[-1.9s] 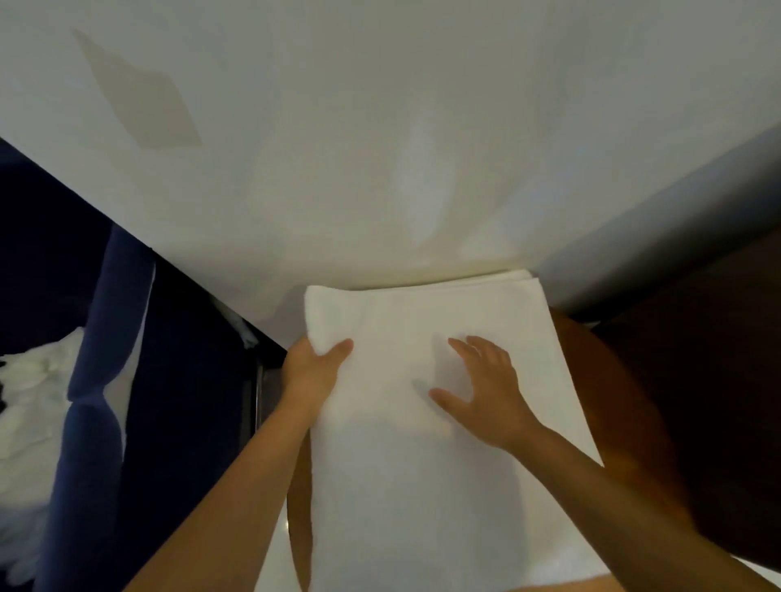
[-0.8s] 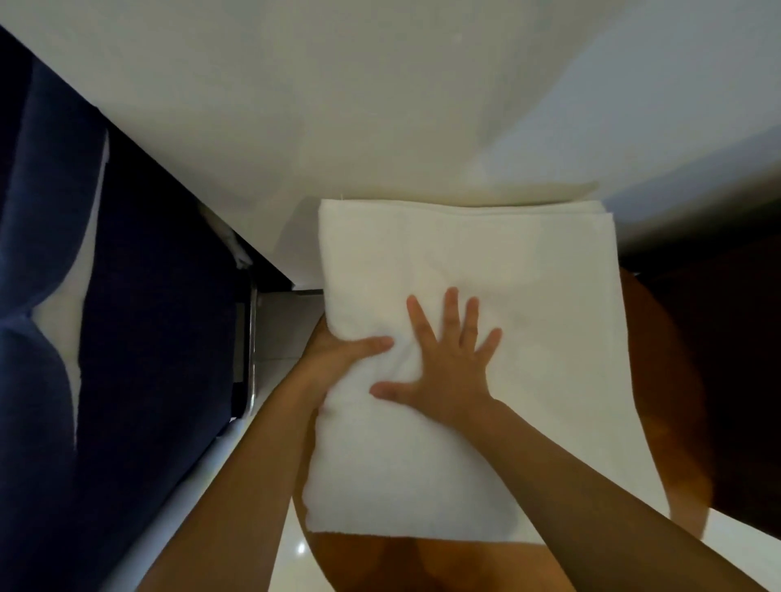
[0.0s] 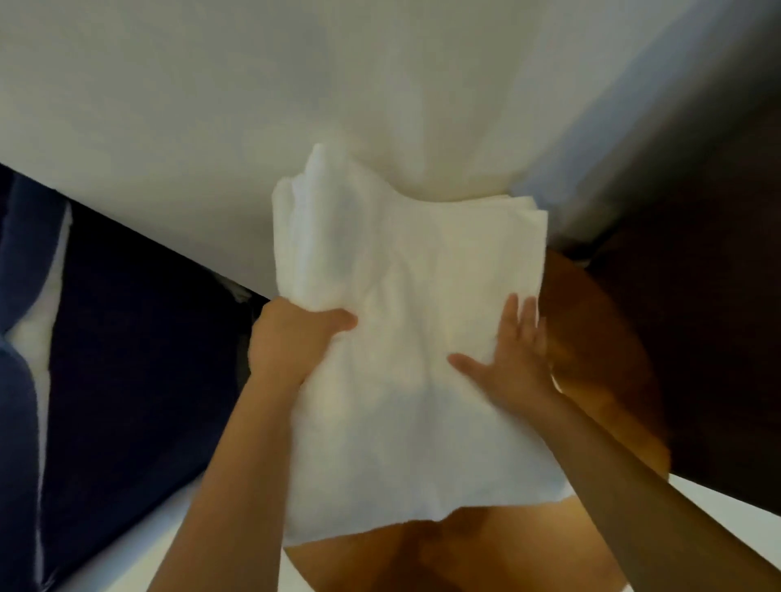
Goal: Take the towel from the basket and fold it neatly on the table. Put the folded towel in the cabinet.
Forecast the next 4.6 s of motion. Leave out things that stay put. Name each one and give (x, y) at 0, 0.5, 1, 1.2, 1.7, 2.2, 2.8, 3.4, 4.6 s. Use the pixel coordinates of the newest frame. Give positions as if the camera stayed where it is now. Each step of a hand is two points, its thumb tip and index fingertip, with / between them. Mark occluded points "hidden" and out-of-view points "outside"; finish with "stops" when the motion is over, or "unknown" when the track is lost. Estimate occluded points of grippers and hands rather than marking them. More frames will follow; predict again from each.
stack of folded white towels: (415, 348) (466, 345) (451, 339) (429, 342) (411, 446) hidden hidden hidden outside
left hand: (356, 313)/(325, 312) (432, 323)/(381, 306) (415, 320)/(350, 305) (397, 324)/(344, 307) (357, 375)/(321, 355) outside unknown
right hand: (448, 352)/(516, 290) (481, 328)/(546, 310) (474, 322)/(498, 315) (462, 323)/(496, 307) (457, 373)/(507, 337) outside unknown

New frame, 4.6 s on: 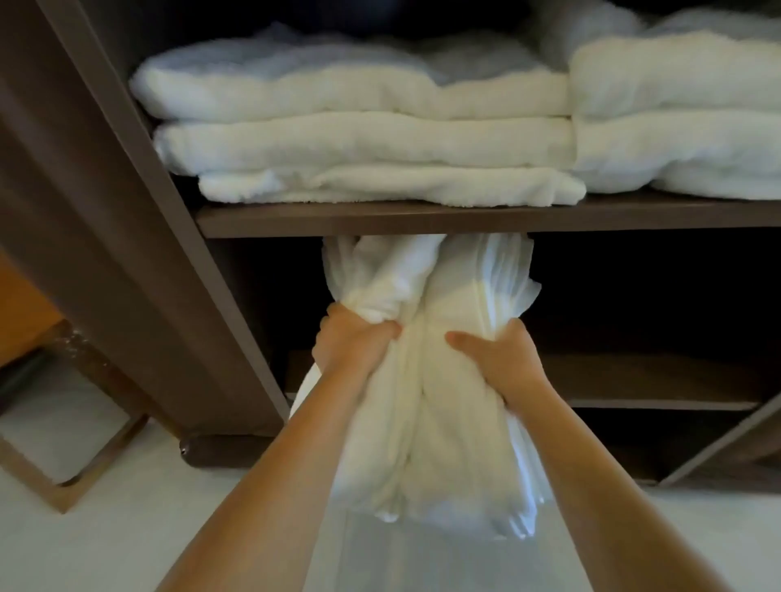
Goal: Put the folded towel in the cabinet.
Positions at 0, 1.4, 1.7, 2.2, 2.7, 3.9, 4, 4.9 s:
stack of folded white towels: (421, 378) (386, 367) (388, 352) (391, 330) (388, 322) (341, 222) (341, 222) hidden
left hand: (401, 323)/(348, 310) (465, 348)/(459, 325) (480, 443)/(445, 354) (407, 398)/(422, 331) (410, 384)/(410, 308) outside outside outside
right hand: (445, 326)/(484, 325) (495, 398)/(531, 385) (497, 336)/(523, 342) (482, 317)/(520, 315) (418, 391)/(423, 323) outside/(37, 131) outside outside

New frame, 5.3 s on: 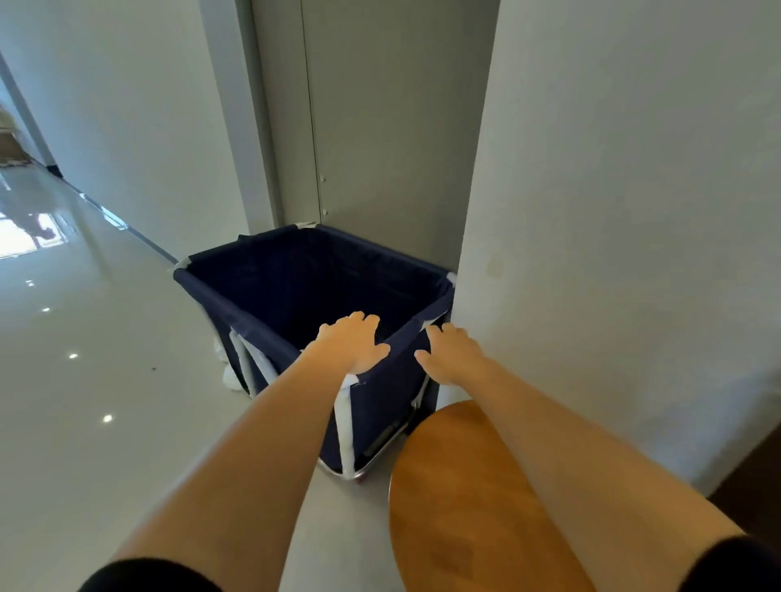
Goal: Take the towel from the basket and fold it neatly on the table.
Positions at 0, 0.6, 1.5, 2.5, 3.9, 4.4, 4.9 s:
loose white towel: hidden (341, 368) (341, 368) (329, 371) (336, 269) (340, 263) (468, 296)
left hand: (386, 342)/(374, 318) (284, 300)/(289, 288) (311, 321)/(314, 317) (316, 377)/(320, 375) (359, 207)/(362, 218) (316, 264)/(320, 261) (431, 274)/(437, 259)
right hand: (418, 347)/(427, 325) (317, 306)/(333, 299) (324, 319)/(334, 320) (315, 377)/(332, 369) (329, 236)/(349, 229) (321, 210)/(344, 212) (462, 239)/(496, 250)

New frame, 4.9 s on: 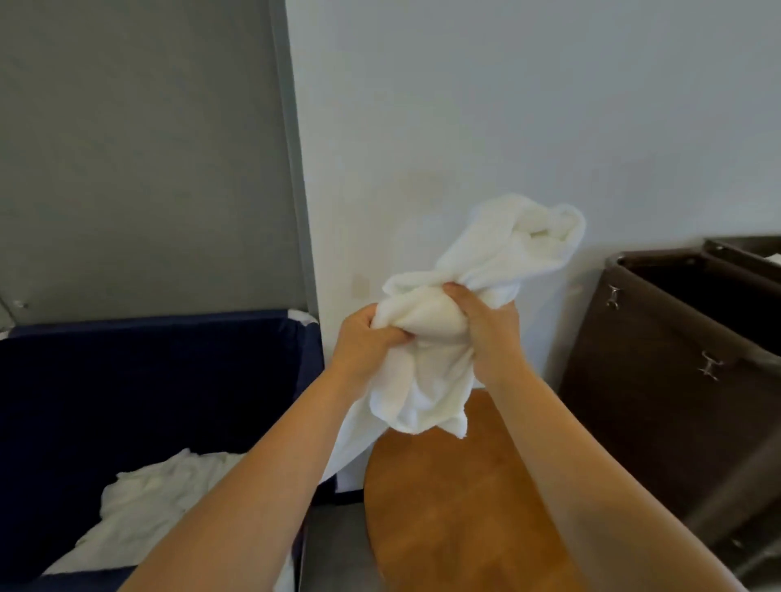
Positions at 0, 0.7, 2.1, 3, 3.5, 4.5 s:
loose white towel: (433, 336) (528, 403) (464, 435) (470, 439) (486, 431) (494, 416)
left hand: (412, 335)/(408, 313) (555, 314)/(562, 306) (466, 319)/(472, 319) (456, 307)/(460, 314) (477, 314)/(478, 324) (509, 278)/(507, 305)
right hand: (446, 278)/(468, 275) (582, 356)/(584, 365) (506, 390)/(495, 379) (512, 340)/(518, 354) (519, 321)/(525, 322) (506, 297)/(527, 310)

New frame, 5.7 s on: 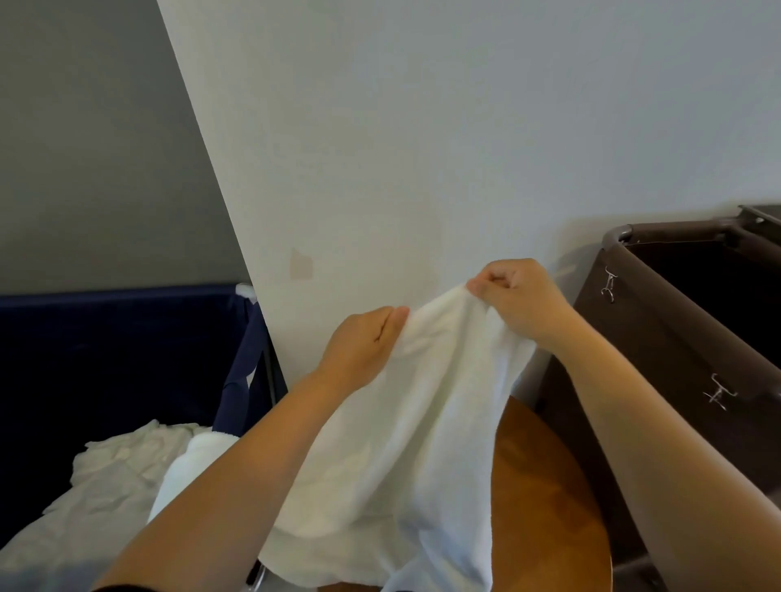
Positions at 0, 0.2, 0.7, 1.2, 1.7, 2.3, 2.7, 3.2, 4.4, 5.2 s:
loose white towel: (397, 458) (402, 454) (413, 437) (416, 437) (438, 450) (439, 448) (439, 447) (438, 442) (443, 490) (420, 509)
left hand: (401, 308)/(385, 342) (392, 313)/(370, 339) (434, 306)/(408, 327) (455, 285)/(435, 299) (469, 309)/(457, 307) (474, 276)/(466, 285) (445, 284)/(447, 300) (426, 288)/(439, 299) (466, 336)/(458, 369) (414, 464)/(419, 445)
right hand: (467, 279)/(473, 299) (477, 287)/(476, 299) (512, 248)/(517, 272) (495, 260)/(486, 266) (522, 254)/(514, 267) (501, 276)/(523, 300) (469, 299)/(467, 289) (495, 280)/(498, 264) (479, 350)/(479, 342) (413, 454)/(422, 459)

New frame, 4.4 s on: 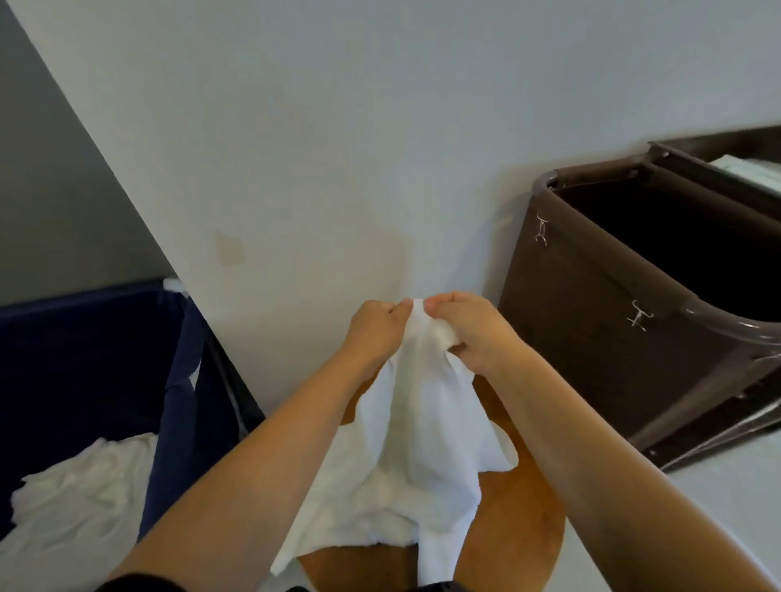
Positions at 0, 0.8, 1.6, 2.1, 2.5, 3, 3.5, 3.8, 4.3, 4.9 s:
loose white towel: (403, 452) (386, 473) (372, 466) (366, 462) (367, 461) (362, 455) (362, 464) (346, 450) (324, 331) (373, 196)
left hand: (408, 299)/(404, 333) (375, 432)/(379, 412) (337, 439)/(330, 436) (327, 438)/(336, 425) (310, 435)/(324, 437) (270, 420)/(280, 421) (251, 431)/(260, 433) (242, 407)/(251, 407) (193, 195)/(212, 200) outside
right hand: (423, 310)/(422, 303) (374, 423)/(384, 425) (359, 452)/(361, 430) (367, 478)/(362, 423) (383, 412)/(385, 409) (395, 401)/(397, 394) (413, 406)/(416, 400) (410, 363)/(407, 365) (433, 169)/(441, 187) outside

